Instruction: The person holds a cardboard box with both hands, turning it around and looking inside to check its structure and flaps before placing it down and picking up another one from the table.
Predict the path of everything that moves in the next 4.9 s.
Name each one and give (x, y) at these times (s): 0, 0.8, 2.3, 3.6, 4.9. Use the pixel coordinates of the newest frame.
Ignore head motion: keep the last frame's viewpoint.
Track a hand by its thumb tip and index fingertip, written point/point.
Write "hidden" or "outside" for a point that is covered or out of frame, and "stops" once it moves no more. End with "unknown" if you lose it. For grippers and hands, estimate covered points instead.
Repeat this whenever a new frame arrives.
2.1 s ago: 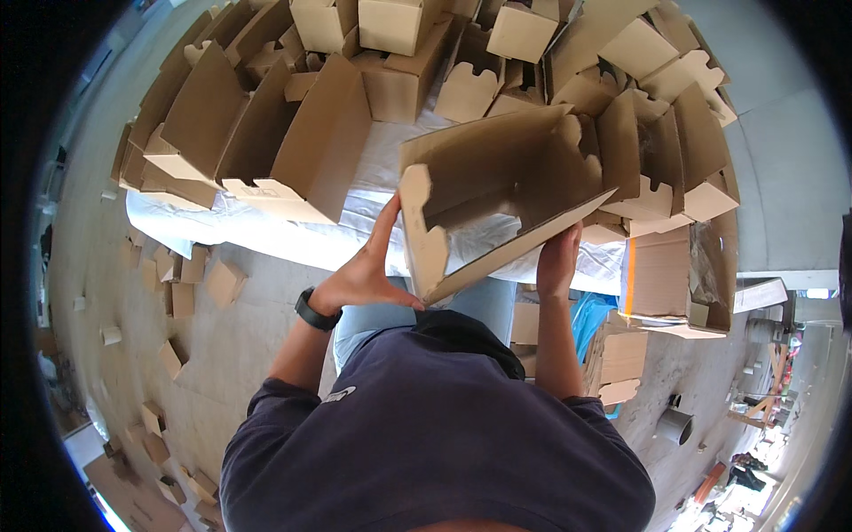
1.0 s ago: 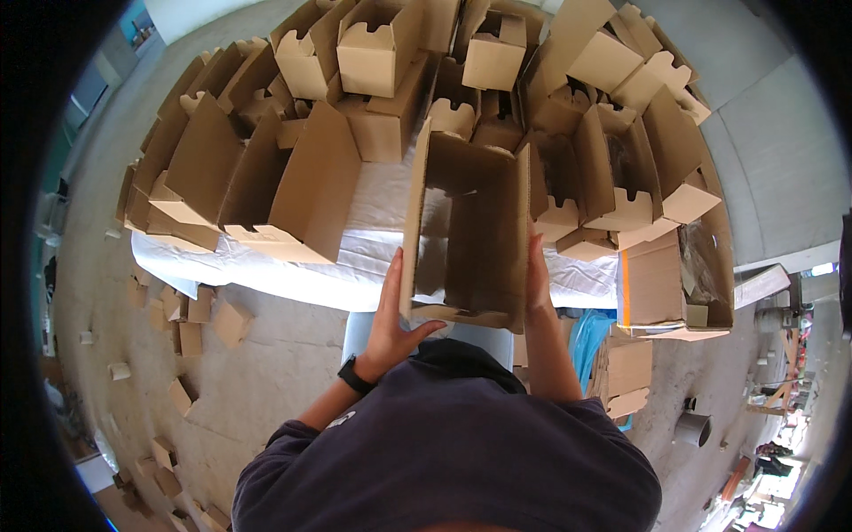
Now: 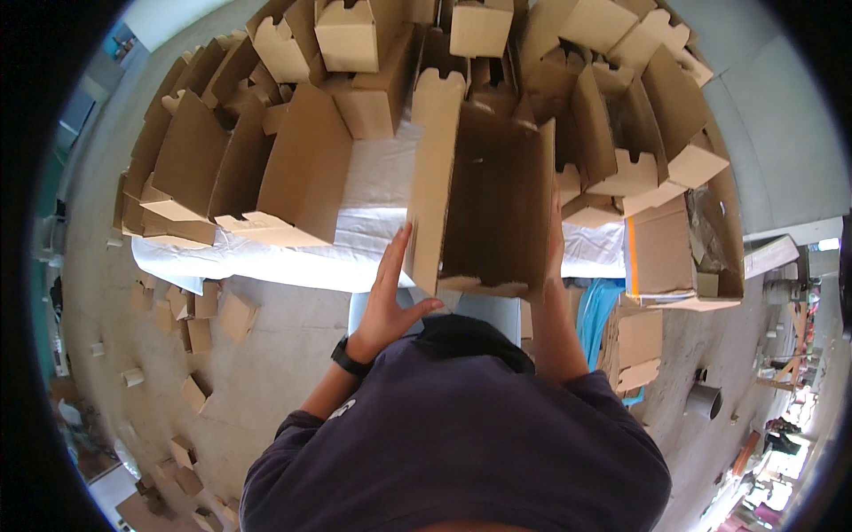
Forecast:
brown cardboard box with notched flaps: (482, 199) (432, 181) (453, 170) (436, 182) (378, 200)
left hand: (438, 302)/(406, 229) (374, 233)/(367, 201) (396, 239)/(380, 186) (408, 243)/(373, 185) (288, 260)/(279, 227)
right hand: (551, 198)/(536, 169) (493, 187)/(525, 122) (494, 128)/(477, 78) (418, 164)/(428, 134) (466, 193)/(439, 187)

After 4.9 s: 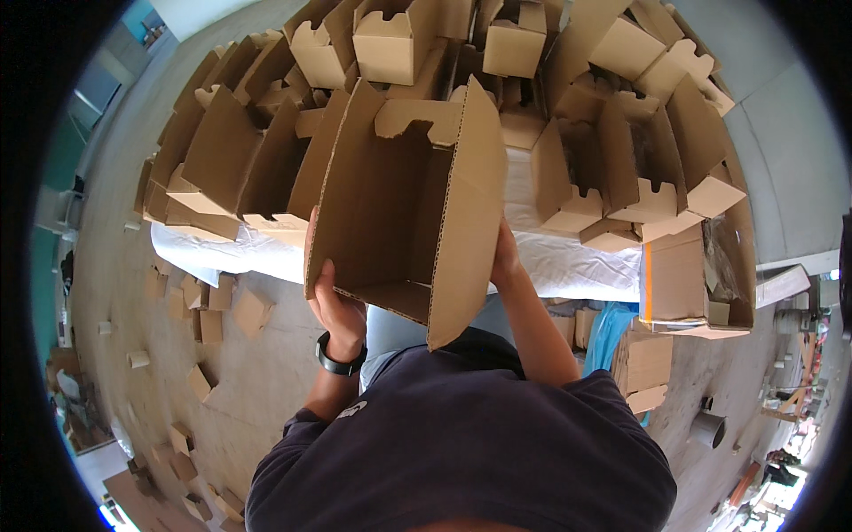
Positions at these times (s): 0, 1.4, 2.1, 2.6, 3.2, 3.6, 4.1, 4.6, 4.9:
brown cardboard box with notched flaps: (406, 213) (453, 216) (455, 217) (468, 222) (472, 229) (469, 228) (482, 240) (480, 242) (475, 229)
left hand: (315, 265)/(309, 231) (390, 263)/(389, 216) (394, 269)/(392, 221) (408, 267)/(407, 219) (407, 286)/(403, 225) (410, 305)/(409, 220) (428, 317)/(439, 227) (423, 300)/(447, 254) (417, 283)/(429, 256)
right hand: (491, 212)/(465, 204) (478, 213)/(456, 227) (501, 231)/(509, 209) (537, 213)/(541, 200) (506, 224)/(527, 165) (504, 215)/(518, 159) (475, 233)/(493, 184) (477, 237)/(498, 223) (497, 262)/(500, 241)

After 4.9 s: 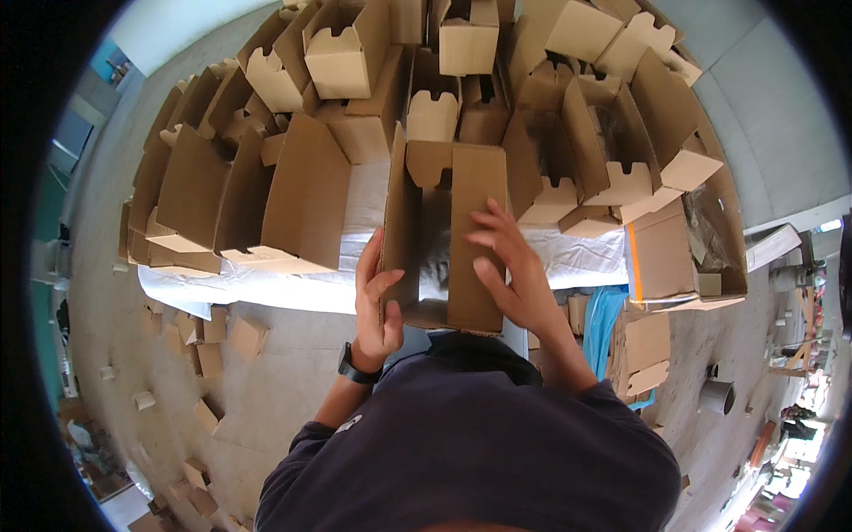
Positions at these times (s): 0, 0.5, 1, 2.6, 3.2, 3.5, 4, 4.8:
brown cardboard box with notched flaps: (446, 235) (446, 238) (434, 191) (448, 189) (446, 194) (447, 194) (448, 190) (444, 204)
left hand: (395, 297)/(403, 269) (392, 305)/(402, 281) (373, 227)/(378, 200) (405, 228)/(402, 205) (409, 230)/(405, 205) (387, 257)/(367, 182) (419, 211)/(384, 170) (433, 240)/(388, 171)
right hand: (473, 265)/(473, 244) (496, 311)/(479, 264) (520, 239)/(462, 198) (461, 281)/(480, 258) (453, 279)/(482, 251) (450, 281)/(480, 254) (453, 280)/(480, 253) (459, 296)/(471, 272)

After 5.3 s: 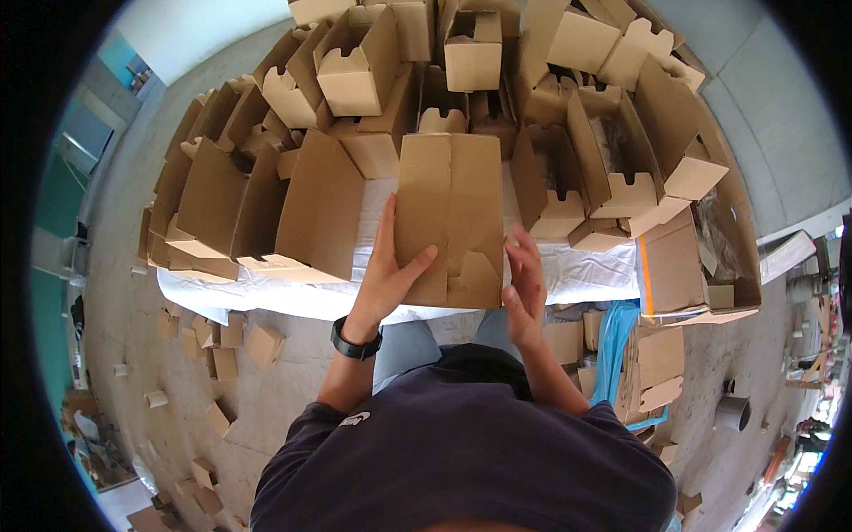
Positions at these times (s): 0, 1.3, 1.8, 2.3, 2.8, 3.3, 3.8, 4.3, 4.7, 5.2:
left hand: (435, 254)/(389, 195) (441, 302)/(383, 252) (424, 305)/(413, 258) (431, 280)/(419, 250) (429, 281)/(417, 249) (432, 276)/(422, 246) (420, 269)/(382, 226) (424, 272)/(385, 222) stops
right hand: (498, 289)/(504, 247) (447, 161)/(467, 120) (471, 255)/(475, 234) (461, 275)/(469, 258) (461, 277)/(466, 258) (466, 271)/(468, 241) (489, 260)/(497, 216) (472, 268)/(488, 220) stops

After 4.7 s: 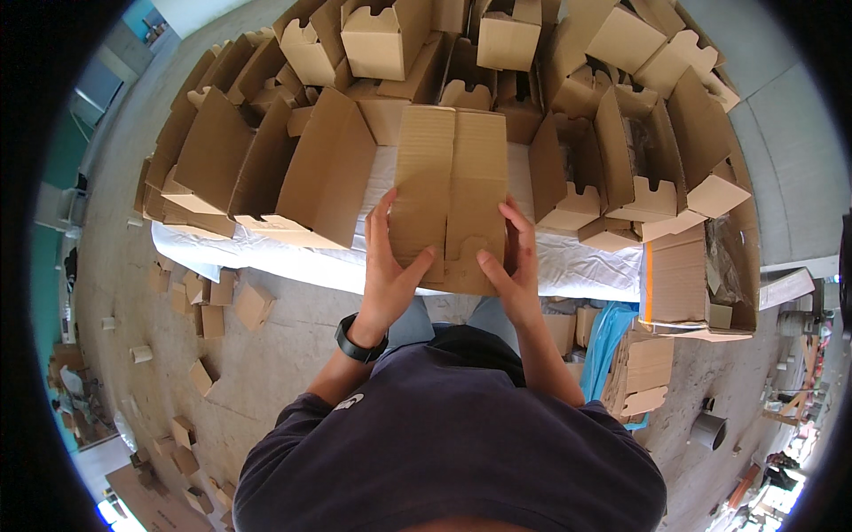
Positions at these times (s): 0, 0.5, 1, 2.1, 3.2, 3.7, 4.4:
brown cardboard box with notched flaps: (449, 201) (451, 199) (451, 198) (455, 196) (488, 243) (493, 238) (423, 209)
left hand: (424, 250)/(394, 190) (431, 248)/(393, 187) (422, 237)/(388, 192) (384, 237)/(390, 216) (405, 255)/(365, 190) (398, 245)/(421, 238) (340, 314)/(321, 236)
right hand: (478, 255)/(502, 205) (483, 251)/(506, 202) (499, 244)/(515, 198) (486, 258)/(476, 243) (548, 257)/(523, 235) (633, 267)/(610, 238) (546, 239)/(557, 213)

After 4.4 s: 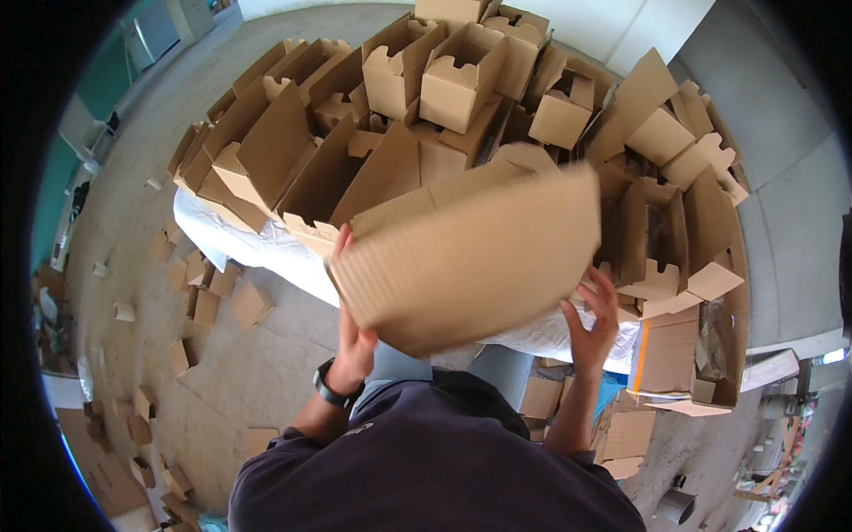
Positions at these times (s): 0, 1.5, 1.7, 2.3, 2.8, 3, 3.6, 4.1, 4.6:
brown cardboard box with notched flaps: (466, 255) (479, 262) (478, 260) (477, 259) (473, 259) (476, 260) (480, 263) (480, 266) (478, 270)
left hand: (377, 332)/(366, 257) (457, 344)/(448, 285) (457, 342)/(444, 281) (454, 335)/(442, 281) (442, 332)/(438, 285) (442, 337)/(440, 293) (451, 342)/(446, 298) (435, 328)/(434, 285) (440, 331)/(417, 269)
right hand: (562, 302)/(576, 280) (473, 315)/(505, 255) (474, 311)/(504, 254) (471, 306)/(489, 258) (479, 299)/(486, 263) (485, 296)/(488, 264) (483, 301)/(491, 268) (484, 304)/(492, 270) (522, 292)/(537, 262)

